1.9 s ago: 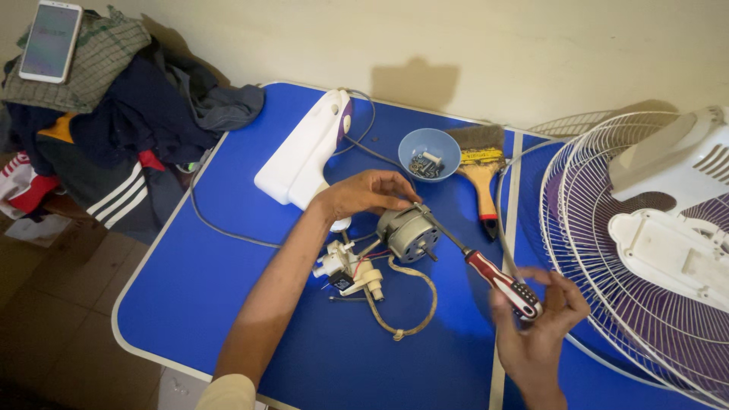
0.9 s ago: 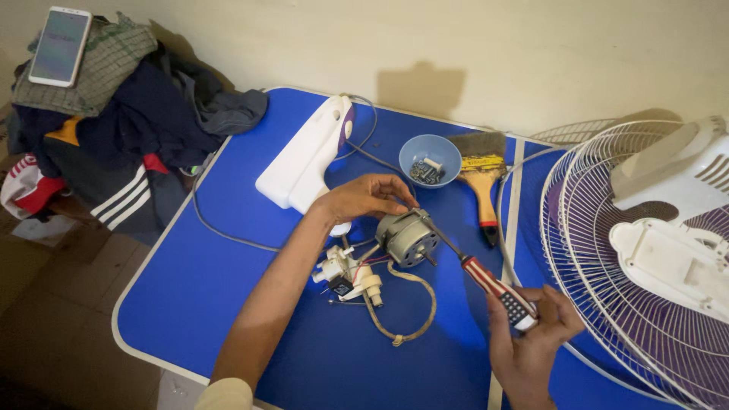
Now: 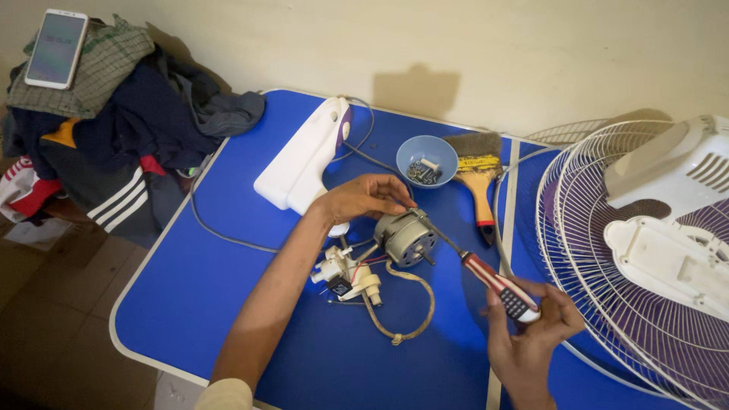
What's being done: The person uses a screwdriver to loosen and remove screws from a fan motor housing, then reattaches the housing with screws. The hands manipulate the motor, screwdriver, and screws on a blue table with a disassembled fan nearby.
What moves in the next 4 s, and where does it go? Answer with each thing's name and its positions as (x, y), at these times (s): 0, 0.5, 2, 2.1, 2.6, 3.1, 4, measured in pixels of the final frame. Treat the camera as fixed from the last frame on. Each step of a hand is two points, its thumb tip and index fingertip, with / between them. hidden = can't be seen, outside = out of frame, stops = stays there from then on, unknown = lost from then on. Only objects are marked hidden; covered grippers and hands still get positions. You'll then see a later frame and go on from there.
left hand: (401, 211)/(404, 200) (400, 212)/(405, 201) (409, 205)/(414, 208) stops
right hand: (491, 299)/(546, 287) (493, 296)/(544, 279) (482, 295)/(530, 286) (482, 295)/(528, 287) (477, 292)/(509, 287) (479, 290)/(508, 279) (482, 290)/(502, 275)

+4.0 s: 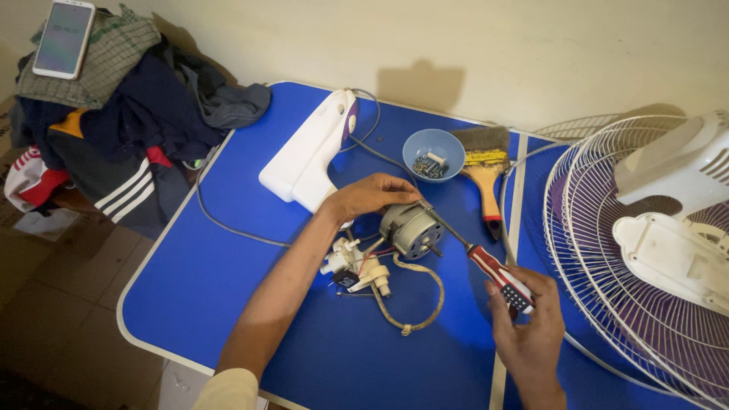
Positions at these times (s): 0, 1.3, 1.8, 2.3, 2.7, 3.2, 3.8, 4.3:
screwdriver with American flag handle: (486, 262) (486, 261) (489, 263) (486, 265) (486, 265) (521, 260) (468, 263) (469, 269)
left hand: (417, 198)/(422, 204) (416, 198)/(422, 202) (416, 200)/(422, 204) (418, 201)/(422, 205) (415, 201)/(421, 205) (415, 198)/(421, 204) (410, 169)/(409, 165) (425, 166)/(428, 160)
right hand: (489, 286)/(510, 271) (489, 285)/(516, 270) (493, 283)/(517, 271) (489, 285)/(516, 271) (491, 284)/(515, 273) (516, 279)/(537, 259) (452, 285)/(476, 257) (468, 209)/(485, 195)

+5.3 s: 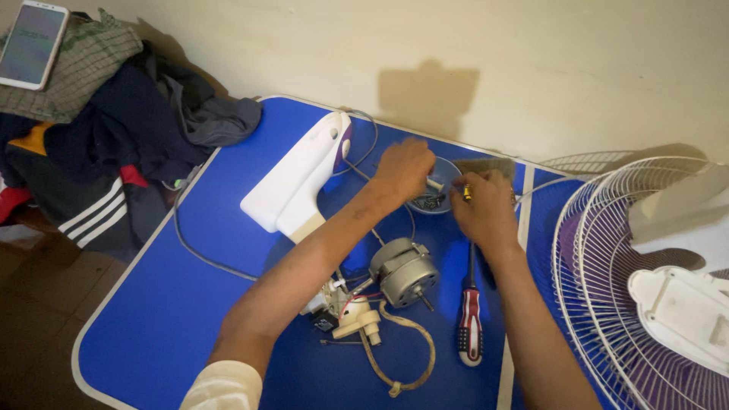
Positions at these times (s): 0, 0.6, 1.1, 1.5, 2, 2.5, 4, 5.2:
left hand: (422, 175)/(425, 173) (408, 174)/(411, 165) (414, 189)/(414, 170) (408, 175)/(411, 169) (406, 186)/(406, 179) (407, 174)/(406, 167) (411, 189)/(408, 184) (410, 184)/(413, 185)
right hand: (454, 192)/(456, 181) (440, 192)/(437, 181) (436, 204)/(437, 191) (446, 197)/(437, 186) (434, 195)/(431, 190) (415, 202)/(422, 193) (427, 198)/(428, 190) (443, 194)/(446, 186)

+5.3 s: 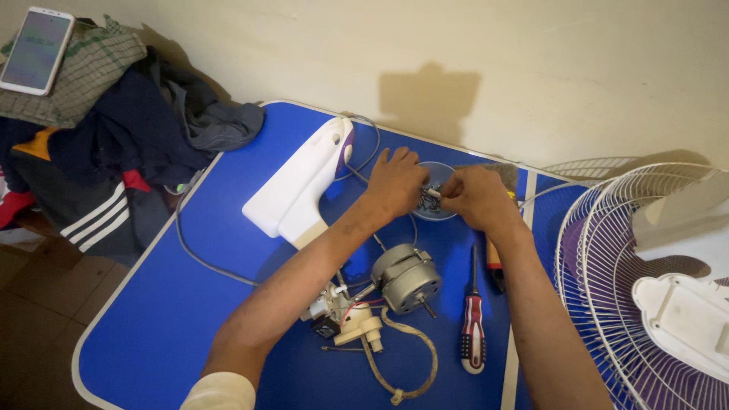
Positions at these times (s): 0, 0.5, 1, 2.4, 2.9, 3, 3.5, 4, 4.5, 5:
white plastic gearbox and switch assembly with wires: (345, 317) (345, 317) (345, 317) (345, 317) (346, 343) (346, 336) (337, 346) stops
left hand: (413, 188)/(421, 185) (431, 175)/(429, 174) (410, 175)/(404, 170) (354, 263)/(356, 248) (334, 300)/(337, 296) (327, 288)/(330, 279) (313, 284)/(315, 275) (313, 291)/(316, 275) (360, 288)/(365, 276) (369, 277)/(375, 269)
right hand: (446, 203)/(446, 194) (451, 200)/(445, 193) (446, 194)/(449, 181) (390, 321)/(386, 308) (389, 312)/(393, 305) (391, 312)/(395, 304) (394, 313)/(399, 302) (394, 318)/(390, 309) (391, 315)/(389, 305) (382, 308)/(386, 295)

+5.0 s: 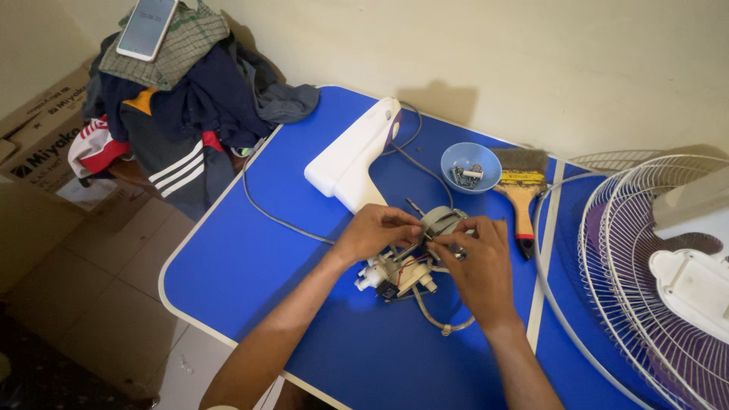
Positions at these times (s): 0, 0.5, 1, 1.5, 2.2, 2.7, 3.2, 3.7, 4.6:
screwdriver with American flag handle: (504, 236) (504, 236) (504, 236) (504, 236) (504, 236) (504, 236) (504, 236) (501, 271) (489, 298)
right hand: (433, 247)/(438, 237) (434, 250)/(436, 238) (437, 253)/(438, 240) (427, 263)/(435, 239) (427, 266)/(435, 240) (425, 266)/(434, 239) (432, 265)/(435, 240) (493, 268)/(522, 262) (487, 307)/(498, 283)

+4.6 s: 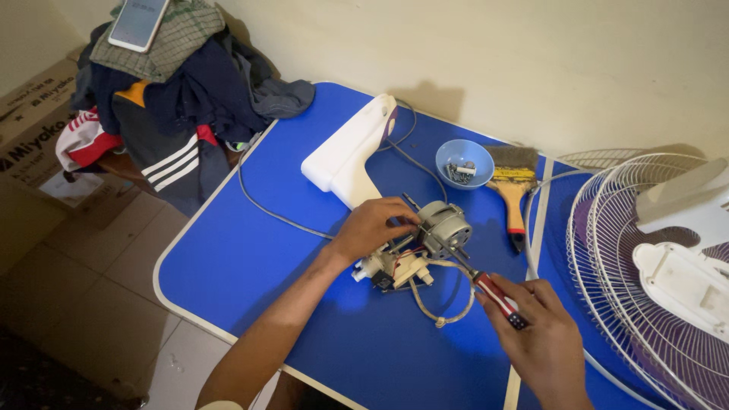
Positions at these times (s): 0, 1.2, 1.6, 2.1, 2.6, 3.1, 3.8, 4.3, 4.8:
right hand: (482, 299)/(493, 276) (475, 296)/(493, 274) (479, 298)/(503, 280) (480, 300)/(506, 279) (479, 301)/(502, 284) (477, 305)/(500, 289) (471, 310)/(507, 283) (480, 305)/(505, 291) (473, 310)/(503, 291)

